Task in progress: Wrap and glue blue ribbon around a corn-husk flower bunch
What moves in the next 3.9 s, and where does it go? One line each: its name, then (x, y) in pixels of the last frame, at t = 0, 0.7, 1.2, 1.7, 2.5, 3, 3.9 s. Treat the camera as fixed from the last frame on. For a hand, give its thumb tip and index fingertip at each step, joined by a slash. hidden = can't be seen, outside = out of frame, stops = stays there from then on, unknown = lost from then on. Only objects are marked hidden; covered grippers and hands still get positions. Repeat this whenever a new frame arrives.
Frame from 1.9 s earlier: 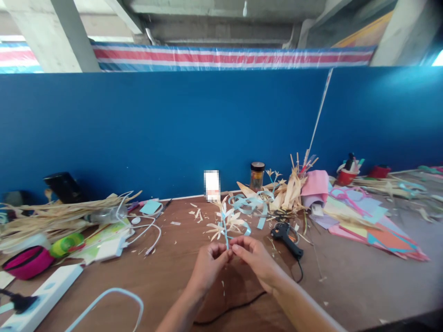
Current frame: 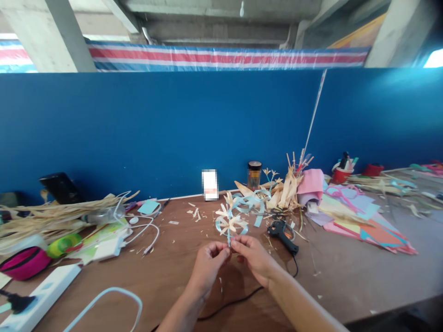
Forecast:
corn-husk flower bunch with blue-wrapped stem: (230, 224) (234, 222) (230, 220) (231, 221) (272, 212) (234, 222) (229, 236)
left hand: (231, 248)/(231, 252) (231, 250)/(231, 257) (230, 248)/(231, 256) (230, 250)/(231, 257) (176, 238)/(170, 239) (227, 233)/(227, 227) (223, 249)/(228, 239)
right hand: (233, 242)/(230, 244) (233, 241)/(229, 245) (239, 235)/(230, 233) (239, 234)/(232, 237) (269, 226)/(267, 230) (235, 239)/(230, 240) (231, 255)/(226, 261)

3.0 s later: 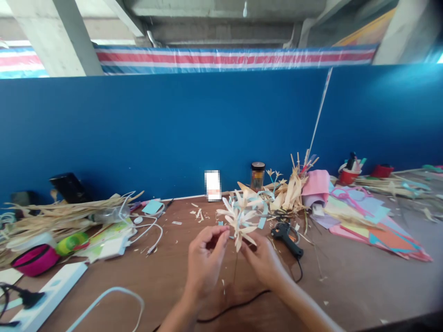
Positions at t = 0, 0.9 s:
corn-husk flower bunch with blue-wrapped stem: (237, 224) (232, 238)
left hand: (229, 235)/(230, 228) (226, 251)/(230, 241)
right hand: (238, 242)/(233, 241) (234, 258)/(229, 263)

